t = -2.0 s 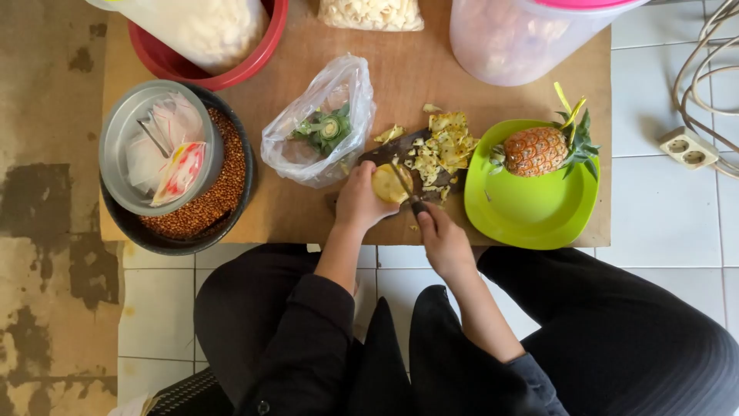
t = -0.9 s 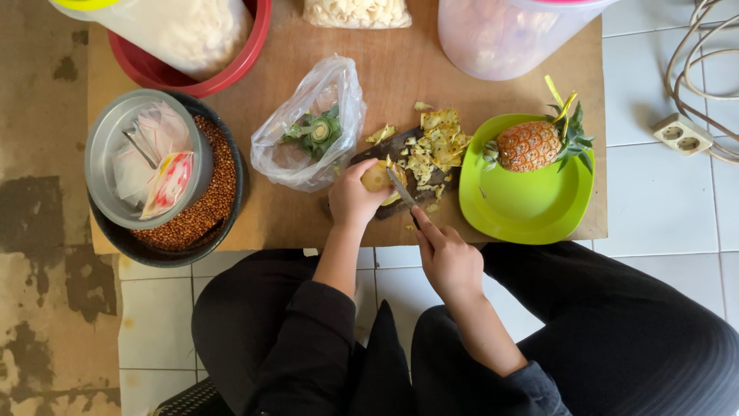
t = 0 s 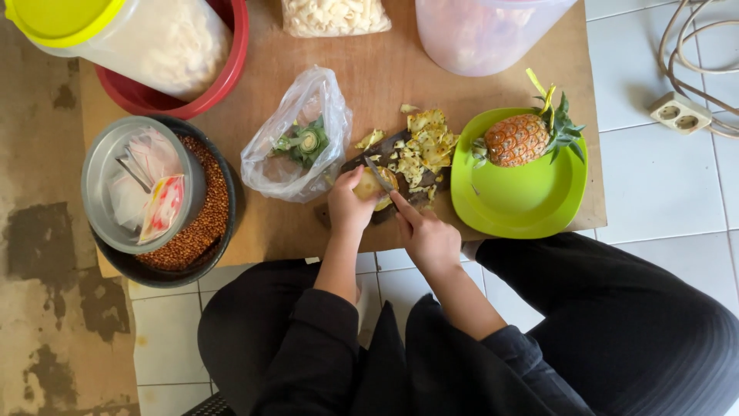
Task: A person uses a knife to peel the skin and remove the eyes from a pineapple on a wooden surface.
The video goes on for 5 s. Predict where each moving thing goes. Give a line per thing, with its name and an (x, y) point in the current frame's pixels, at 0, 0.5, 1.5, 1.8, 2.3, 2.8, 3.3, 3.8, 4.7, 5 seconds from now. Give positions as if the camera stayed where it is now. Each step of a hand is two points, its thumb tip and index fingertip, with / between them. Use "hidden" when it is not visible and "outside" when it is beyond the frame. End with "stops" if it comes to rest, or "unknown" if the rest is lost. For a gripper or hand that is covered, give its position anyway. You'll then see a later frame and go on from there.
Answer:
black-handled knife: (388, 188) (396, 199) (399, 193) (404, 191) (409, 194) (412, 208) (409, 212) (402, 198) (404, 212) (405, 213)
left hand: (383, 195)/(362, 167) (385, 193)/(363, 168) (383, 196)/(361, 170) (381, 196)/(363, 169) (381, 196)/(362, 169) (382, 197)/(364, 169) (380, 199)/(361, 170) (381, 200)/(355, 173) (394, 208)/(369, 176) (395, 203)/(373, 176)
right hand: (399, 215)/(393, 196) (406, 229)/(399, 207) (407, 210)/(403, 190) (406, 206)/(402, 186) (415, 212)/(412, 194) (424, 225)/(420, 208) (418, 228)/(414, 207) (411, 217)/(407, 197) (419, 243)/(413, 218) (421, 247)/(414, 224)

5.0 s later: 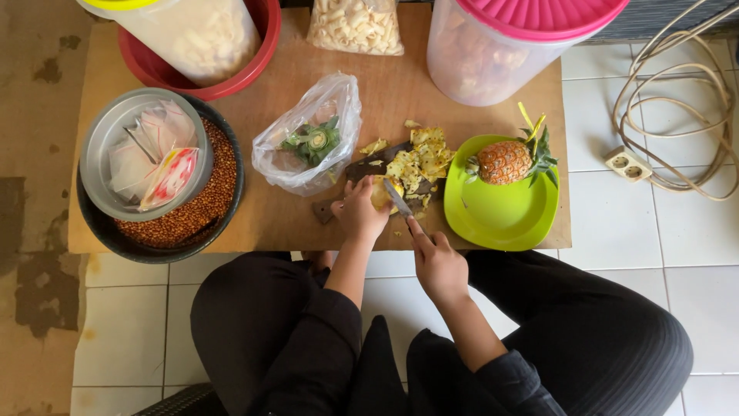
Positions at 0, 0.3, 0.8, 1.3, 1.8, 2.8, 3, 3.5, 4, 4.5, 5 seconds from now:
peeled yellow pineapple: (382, 194) (384, 193) (380, 195) (382, 196) (381, 196) (380, 197) (379, 197) (367, 200) (366, 195) stops
black-handled knife: (404, 209) (403, 208) (394, 192) (404, 195) (401, 188) (406, 194) (404, 197) (392, 209) (391, 208) (394, 210) (395, 200)
left hand: (391, 204)/(372, 178) (391, 205)/(372, 178) (391, 206)/(371, 180) (389, 207)/(369, 181) (388, 203)/(369, 180) (386, 207)/(367, 181) (388, 204)/(365, 179) (377, 200)/(360, 180) (376, 194)/(356, 176) (374, 184)/(361, 171) (371, 178)/(361, 169)
right hand: (416, 242)/(410, 221) (418, 241)/(412, 220) (405, 219)/(400, 198) (409, 215)/(407, 198) (402, 206)/(398, 189) (411, 209)/(409, 195) (405, 216)/(404, 198) (400, 236)/(397, 214) (401, 236)/(399, 213) (404, 237)/(402, 214) (405, 225)/(403, 204)

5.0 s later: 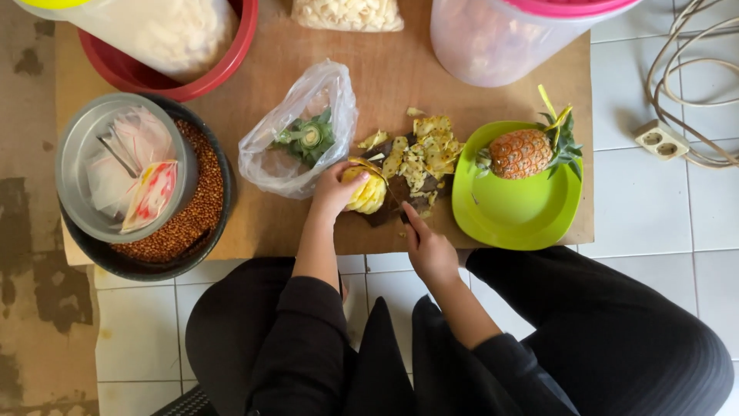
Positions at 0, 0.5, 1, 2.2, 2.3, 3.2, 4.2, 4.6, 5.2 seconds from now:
peeled yellow pineapple: (364, 188) (368, 204) (371, 189) (369, 192) (369, 191) (367, 192) (376, 201) stops
black-handled knife: (396, 201) (407, 215) (406, 221) (403, 215) (403, 219) (405, 216) (396, 226) (412, 222) (403, 201)
left hand: (370, 176)/(359, 164) (378, 213)/(370, 181) (380, 209)/(380, 174) (380, 206)/(370, 171) (381, 204)/(370, 170) (378, 204)/(367, 171) (376, 205)/(364, 181) stops
right hand: (408, 229)/(405, 204) (421, 236)/(418, 221) (416, 248)/(415, 225) (411, 239)/(409, 217) (410, 238)/(408, 216) (411, 237)/(409, 215) (404, 259)/(399, 234) (419, 243)/(417, 220) (412, 223)/(408, 203)

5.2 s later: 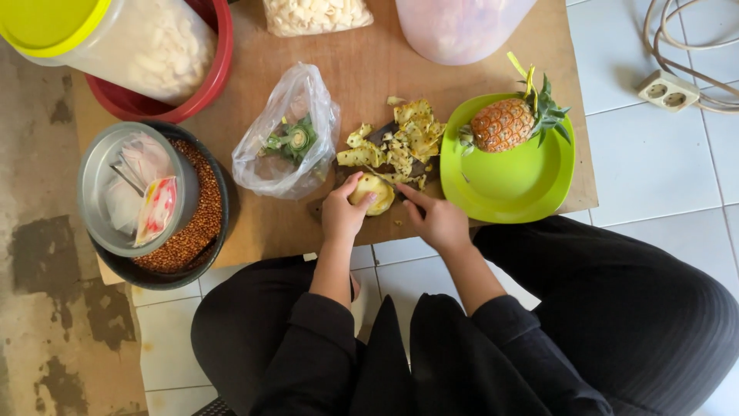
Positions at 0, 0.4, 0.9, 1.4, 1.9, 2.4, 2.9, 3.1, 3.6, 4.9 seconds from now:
peeled yellow pineapple: (372, 193) (371, 194) (366, 199) (358, 205) (355, 203) (369, 195) (377, 175) (373, 173) (366, 182) (361, 178)
black-handled knife: (395, 186) (403, 193) (406, 213) (384, 218) (395, 196) (412, 207) (411, 209) (409, 210) (403, 213) (402, 208)
left hand: (375, 196)/(361, 174) (371, 196)/(359, 173) (373, 189)/(350, 177) (361, 197)/(343, 185) (358, 193)/(335, 181) (381, 206)/(379, 165) (372, 188)/(369, 152) (376, 190)/(365, 150) (363, 179)/(353, 164) (362, 188)/(357, 169)
right hand: (406, 206)/(400, 187) (415, 207)/(407, 190) (414, 224)/(409, 208) (404, 249)/(397, 230) (408, 216)/(402, 198) (423, 226)/(420, 211) (418, 231)/(421, 211) (413, 234)/(416, 211) (414, 240)/(412, 214) (410, 227)/(417, 208)

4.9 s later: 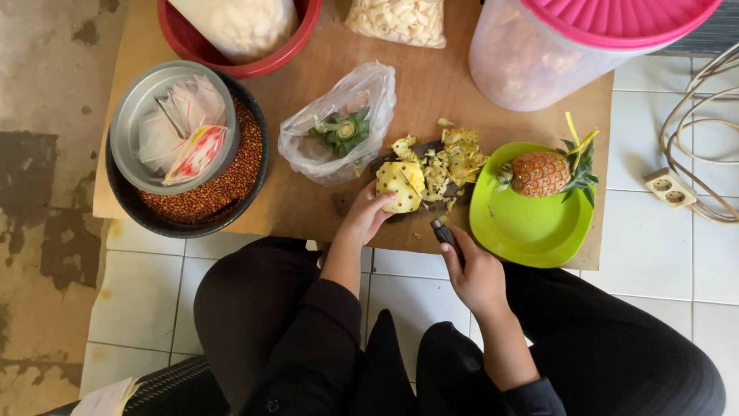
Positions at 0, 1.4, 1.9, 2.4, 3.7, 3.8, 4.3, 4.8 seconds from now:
peeled yellow pineapple: (398, 186) (405, 200) (401, 194) (403, 199) stops
black-handled knife: (436, 224) (434, 212) (428, 205) (441, 206) (432, 211) (430, 206) (441, 203) (431, 216)
left hand: (399, 196)/(395, 177) (410, 215)/(393, 186) (405, 209)/(390, 183) stops
right hand: (442, 244)/(448, 228) (434, 230)/(444, 223) (433, 229)/(444, 229) (454, 226)/(440, 242) (446, 225)/(426, 237) (445, 221)/(423, 229) (457, 219)/(433, 219) (434, 238)/(442, 241)

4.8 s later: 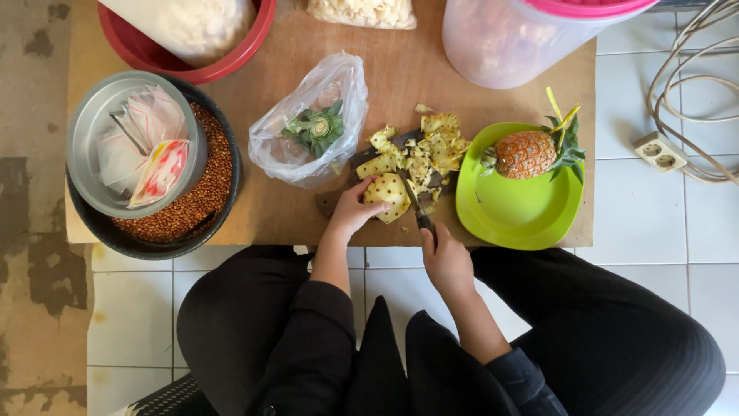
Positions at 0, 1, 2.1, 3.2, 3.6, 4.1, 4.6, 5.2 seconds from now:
black-handled knife: (417, 209) (413, 219) (440, 210) (411, 204) (418, 209) (423, 219) (419, 212) (409, 202)
right hand: (422, 233)/(430, 233) (423, 249)/(422, 222) (455, 240)/(452, 214) (424, 228)/(422, 206) (433, 231)/(429, 212) (433, 234)/(430, 214) (436, 227)/(427, 210) (420, 231)/(419, 201)

